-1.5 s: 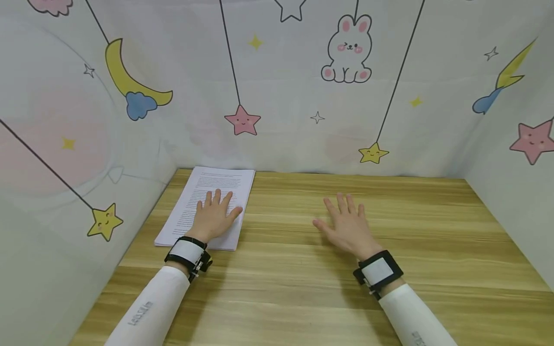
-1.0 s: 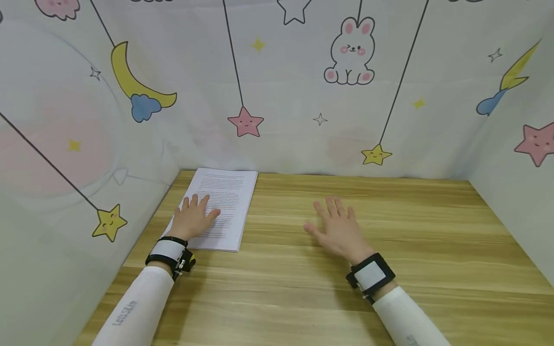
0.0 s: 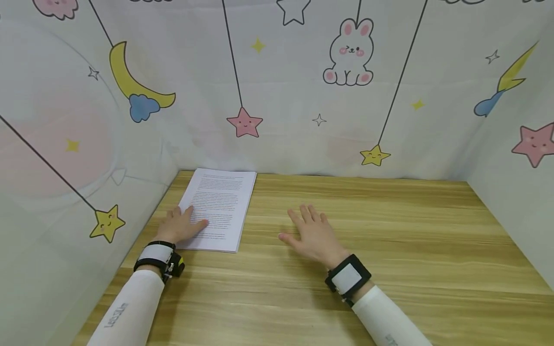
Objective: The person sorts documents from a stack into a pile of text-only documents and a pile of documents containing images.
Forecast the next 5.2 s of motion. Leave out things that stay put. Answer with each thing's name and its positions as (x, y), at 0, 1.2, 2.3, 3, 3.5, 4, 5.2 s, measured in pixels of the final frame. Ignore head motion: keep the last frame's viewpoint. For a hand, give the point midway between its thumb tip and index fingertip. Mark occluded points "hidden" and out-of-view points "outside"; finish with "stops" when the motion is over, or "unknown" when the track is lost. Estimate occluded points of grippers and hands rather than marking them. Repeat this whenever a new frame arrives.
text-only printed sheet: (211, 206) (224, 208) (225, 208) (228, 206) (232, 203) (246, 196) (294, 200)
left hand: (197, 212) (207, 212) (200, 213) (207, 209) (212, 204) (226, 196) (266, 202)
right hand: (280, 221) (254, 225) (231, 241) (232, 242) (240, 229) (273, 201) (307, 202)

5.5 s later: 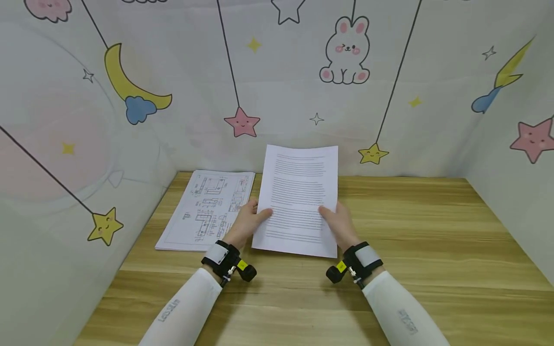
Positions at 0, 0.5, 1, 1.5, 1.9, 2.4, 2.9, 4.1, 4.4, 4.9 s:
text-only printed sheet: (298, 201) (313, 199) (334, 202) (348, 204) (362, 207) (374, 213) (379, 214) stops
left hand: (266, 205) (278, 208) (297, 210) (310, 212) (321, 215) (332, 218) (341, 218) (338, 229) (337, 229) (325, 213)
right hand: (315, 202) (331, 201) (351, 203) (366, 206) (379, 208) (392, 211) (400, 213) (402, 216) (399, 221) (381, 208)

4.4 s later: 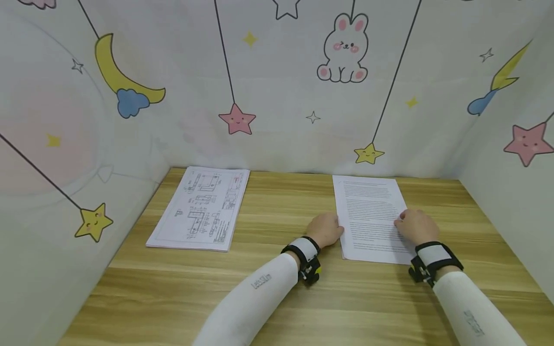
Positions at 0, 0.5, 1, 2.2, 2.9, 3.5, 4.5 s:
left hand: (332, 228) (320, 213) (288, 199) (230, 197) (204, 203) (188, 209) (200, 216)
right hand: (393, 221) (376, 208) (345, 200) (298, 206) (284, 212) (268, 219) (258, 224)

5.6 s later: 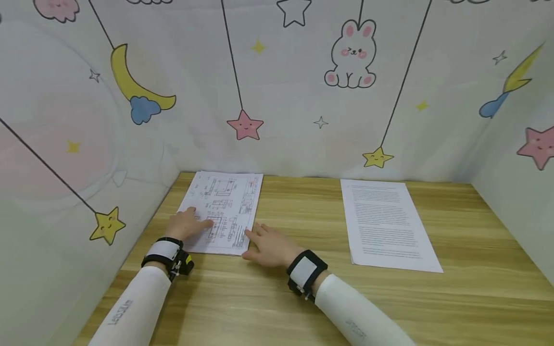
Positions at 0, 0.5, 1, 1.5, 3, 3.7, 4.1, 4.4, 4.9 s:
sheet with technical drawing: (219, 211) (219, 212) (220, 212) (220, 211) (229, 213) (229, 213) (230, 214) (231, 213) (238, 209)
left hand: (200, 216) (197, 214) (189, 213) (187, 215) (197, 211) (203, 212) (199, 209) (205, 209) (207, 204)

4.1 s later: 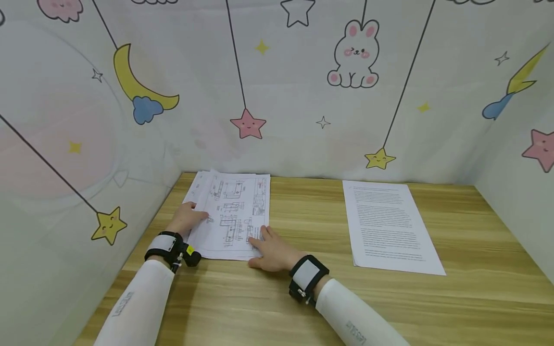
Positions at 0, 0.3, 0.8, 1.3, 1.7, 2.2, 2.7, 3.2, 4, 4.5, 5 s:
sheet with technical drawing: (231, 214) (232, 213) (239, 210) (250, 202) (269, 199) (288, 204) (299, 210) (300, 218) stops
left hand: (201, 210) (206, 210) (208, 205) (218, 197) (238, 197) (255, 201) (268, 207) (270, 214) (269, 220) (268, 226) (268, 226)

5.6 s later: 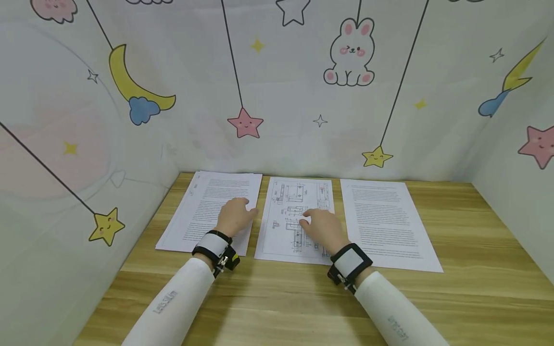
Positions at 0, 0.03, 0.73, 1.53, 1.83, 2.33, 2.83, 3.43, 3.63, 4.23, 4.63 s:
left hand: (248, 205) (247, 204) (211, 205) (190, 217) (189, 218) (190, 216) (192, 215) (193, 212) (192, 212) (187, 208) (186, 209)
right hand: (297, 218) (296, 218) (266, 224) (233, 243) (231, 249) stops

